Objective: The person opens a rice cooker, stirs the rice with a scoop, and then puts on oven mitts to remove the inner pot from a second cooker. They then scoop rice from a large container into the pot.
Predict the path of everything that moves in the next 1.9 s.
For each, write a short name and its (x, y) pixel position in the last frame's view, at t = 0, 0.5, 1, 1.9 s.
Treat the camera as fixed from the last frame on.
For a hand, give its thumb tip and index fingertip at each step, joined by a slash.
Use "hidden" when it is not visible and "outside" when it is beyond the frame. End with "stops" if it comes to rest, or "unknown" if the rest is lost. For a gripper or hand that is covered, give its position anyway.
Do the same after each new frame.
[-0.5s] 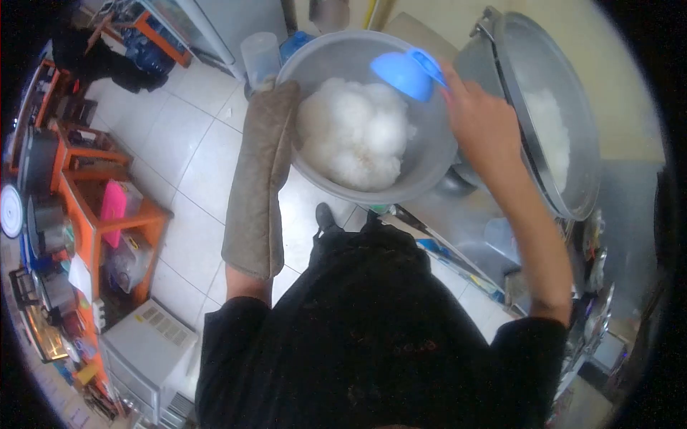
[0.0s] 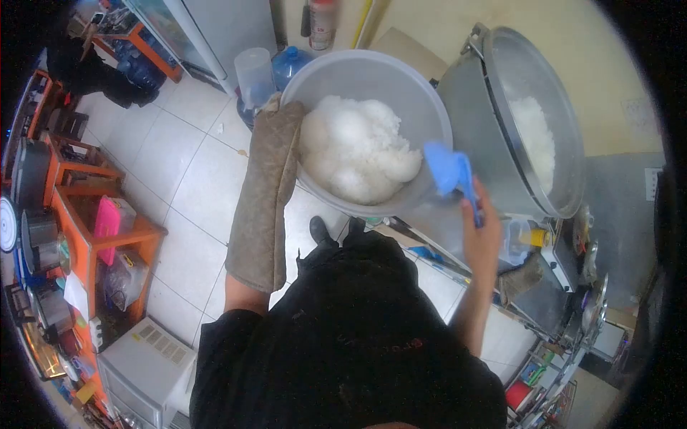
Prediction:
gray plastic basin of rice: (365, 133) (382, 138) (342, 118) (314, 101)
blue plastic scoop: (451, 172) (437, 175) (404, 105) (338, 108)
left hand: (298, 102)/(304, 94) (315, 105)/(312, 103) (291, 80)/(302, 85) (274, 78)/(289, 79)
right hand: (466, 198)/(475, 176) (450, 207)/(455, 189) (424, 113)/(423, 101) (357, 104)/(356, 98)

